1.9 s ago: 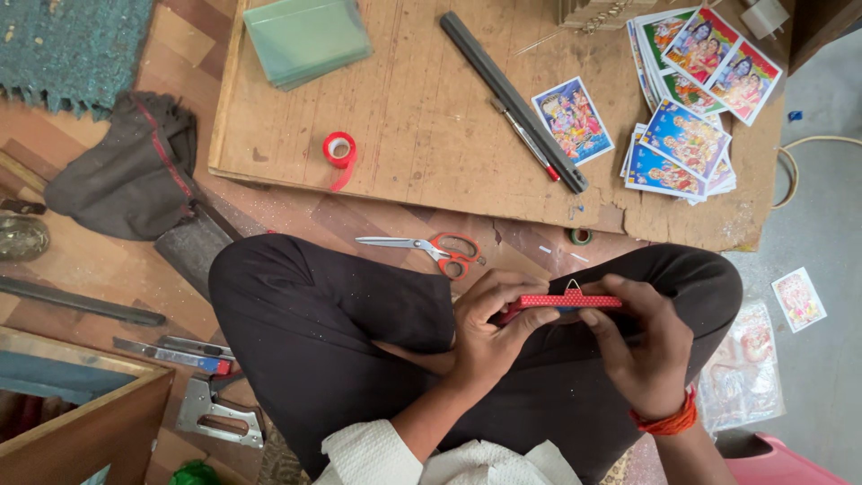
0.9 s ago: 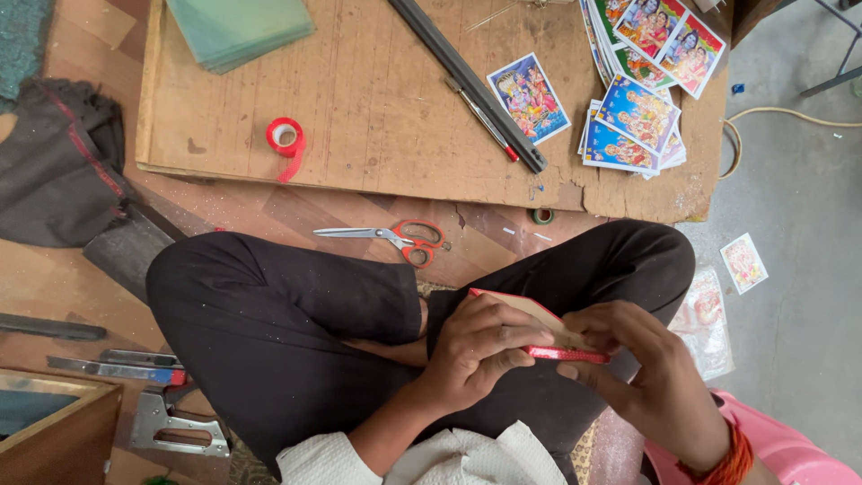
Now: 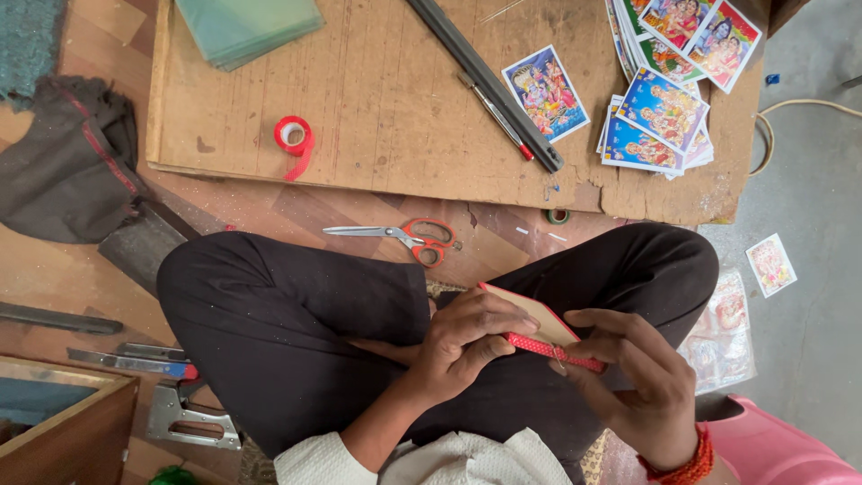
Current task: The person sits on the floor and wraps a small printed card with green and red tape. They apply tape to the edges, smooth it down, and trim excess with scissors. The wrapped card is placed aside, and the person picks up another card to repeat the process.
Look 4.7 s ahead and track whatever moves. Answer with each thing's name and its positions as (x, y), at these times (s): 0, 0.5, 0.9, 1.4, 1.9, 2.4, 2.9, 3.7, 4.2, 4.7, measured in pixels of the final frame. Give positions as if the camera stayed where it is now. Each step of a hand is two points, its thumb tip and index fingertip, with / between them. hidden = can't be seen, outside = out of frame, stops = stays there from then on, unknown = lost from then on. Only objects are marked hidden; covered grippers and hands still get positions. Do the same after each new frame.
red-bordered deity picture plaque: (541, 330) (539, 330) (554, 329) (541, 271) (536, 261) (512, 266) (470, 273) (509, 257) (357, 271) (7, 275)
left hand: (515, 348)/(530, 328) (512, 349)/(526, 328) (519, 328)/(528, 313) (531, 256)/(536, 242) (489, 295)/(489, 285) (439, 279)/(494, 261) (409, 269)/(483, 245) (425, 304)/(475, 279) (304, 316)/(336, 258) outside
right hand: (562, 365)/(575, 349) (552, 370)/(554, 351) (562, 352)/(571, 334) (567, 264)/(565, 243) (576, 238)/(573, 221) (576, 220)/(557, 205) (490, 311)/(532, 230) (395, 353)/(420, 220) (524, 194)/(529, 163) (404, 201)/(414, 167)

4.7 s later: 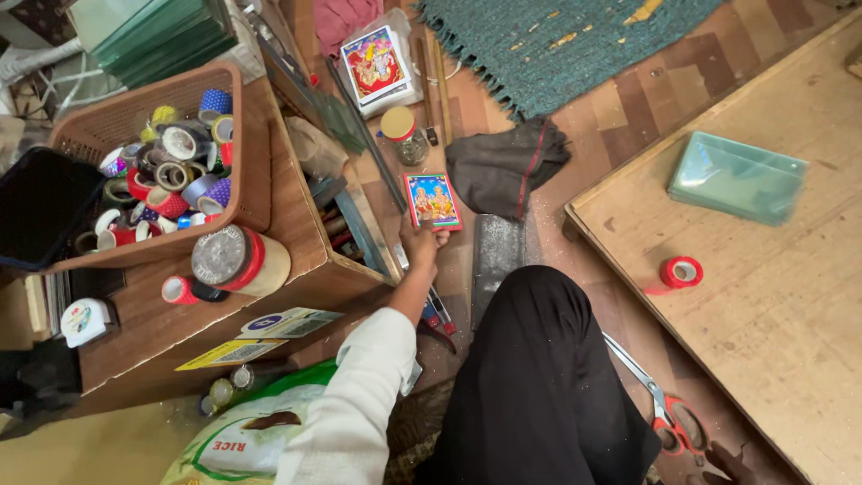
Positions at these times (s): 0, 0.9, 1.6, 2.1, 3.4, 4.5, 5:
red tape roll: (681, 272) (688, 276) (630, 209) (628, 220) stops
tan backing board: hidden outside outside (820, 369) (765, 390) (784, 397) (784, 397)
blue printed deity card: outside outside outside outside (817, 405) (737, 388) (734, 390)
left hand: (428, 191)/(423, 182) (694, 297)/(713, 249) (665, 257)/(680, 237) (691, 282)/(706, 256) (725, 373)/(736, 355) (726, 374)/(749, 347) (732, 363)/(745, 353)
right hand: (714, 404)/(743, 387) outside outside outside outside (810, 441)/(844, 413) (816, 437)/(842, 421)

